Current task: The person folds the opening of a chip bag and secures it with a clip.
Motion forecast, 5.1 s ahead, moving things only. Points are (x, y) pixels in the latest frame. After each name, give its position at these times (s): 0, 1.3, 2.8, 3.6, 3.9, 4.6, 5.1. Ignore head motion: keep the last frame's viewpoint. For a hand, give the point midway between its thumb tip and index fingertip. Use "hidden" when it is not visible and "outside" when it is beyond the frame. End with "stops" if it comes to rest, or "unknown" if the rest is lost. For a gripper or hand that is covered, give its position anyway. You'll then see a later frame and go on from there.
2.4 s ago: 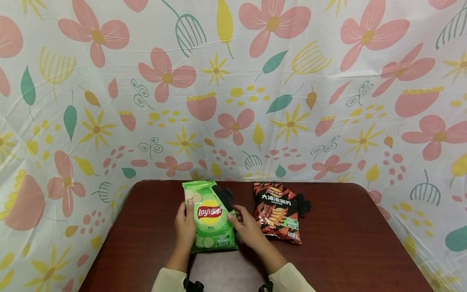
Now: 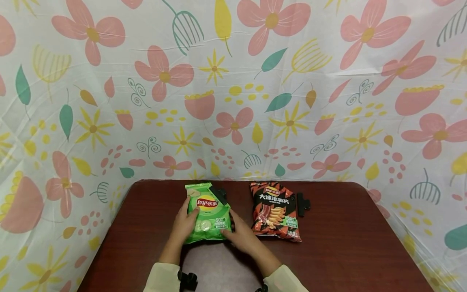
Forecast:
right hand: (233, 219) (234, 216) (246, 206) (258, 202) (262, 202) (274, 202) (284, 202)

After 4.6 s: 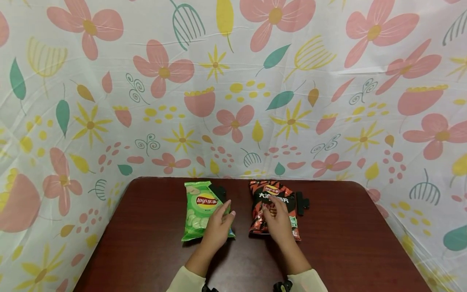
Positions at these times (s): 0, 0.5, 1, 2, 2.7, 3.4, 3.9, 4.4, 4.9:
red and black Lay's chip bag: (274, 208) (274, 208) (274, 208) (270, 208) (268, 208) (265, 208) (264, 208) (263, 209) (264, 216)
left hand: (241, 204) (245, 208) (252, 213) (260, 220) (259, 219) (254, 218) (254, 217) (254, 215) (253, 213)
right hand: (274, 200) (284, 201) (294, 201) (298, 205) (297, 204) (295, 204) (294, 203) (296, 201) (292, 203)

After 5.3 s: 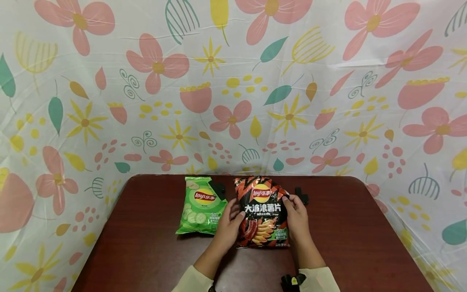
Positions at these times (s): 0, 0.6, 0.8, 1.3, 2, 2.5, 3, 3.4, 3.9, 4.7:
red and black Lay's chip bag: (262, 212) (261, 213) (260, 213) (260, 216) (258, 218) (256, 219) (255, 218) (254, 220) stops
left hand: (247, 204) (238, 190) (239, 186) (243, 182) (253, 181) (258, 182) (260, 184) (259, 186) (258, 188) (259, 191)
right hand: (291, 199) (291, 198) (290, 198) (288, 199) (283, 199) (281, 200) (281, 200) (280, 200) (277, 199) (273, 201)

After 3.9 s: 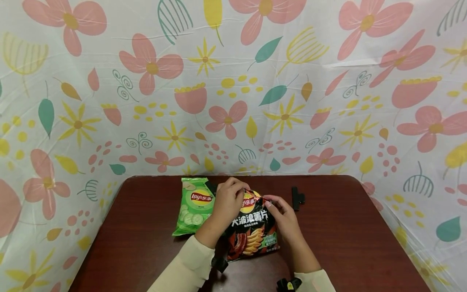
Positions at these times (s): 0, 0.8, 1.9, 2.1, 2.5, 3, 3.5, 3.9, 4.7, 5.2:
right hand: (273, 199) (270, 201) (271, 205) (272, 205) (275, 207) (281, 204) (290, 201) (294, 199) (313, 194) (314, 195)

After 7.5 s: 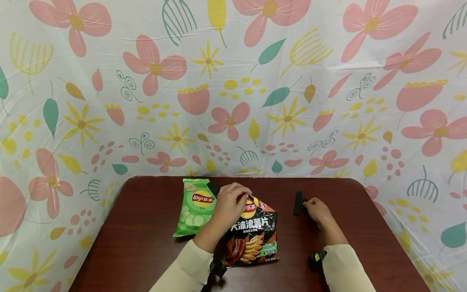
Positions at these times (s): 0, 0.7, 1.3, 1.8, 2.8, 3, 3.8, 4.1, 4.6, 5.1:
black bag clip: (300, 204) (302, 206) (298, 203) (291, 200) (281, 202) (280, 203) (275, 204) stops
right hand: (314, 205) (314, 206) (312, 199) (305, 196) (292, 197) (290, 197) (285, 198) stops

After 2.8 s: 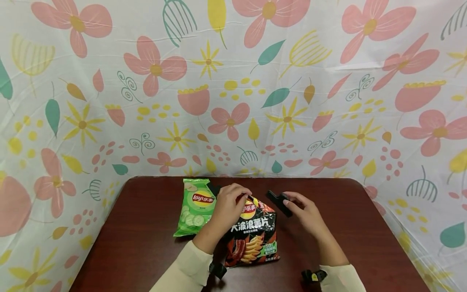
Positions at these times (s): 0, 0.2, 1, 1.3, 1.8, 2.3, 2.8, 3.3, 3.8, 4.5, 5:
black bag clip: (280, 202) (279, 203) (274, 204) (274, 204) (273, 204) (271, 204) (269, 203) (268, 205) stops
right hand: (291, 197) (290, 197) (285, 198) (284, 198) (284, 197) (282, 197) (279, 196) (277, 198) (279, 204) stops

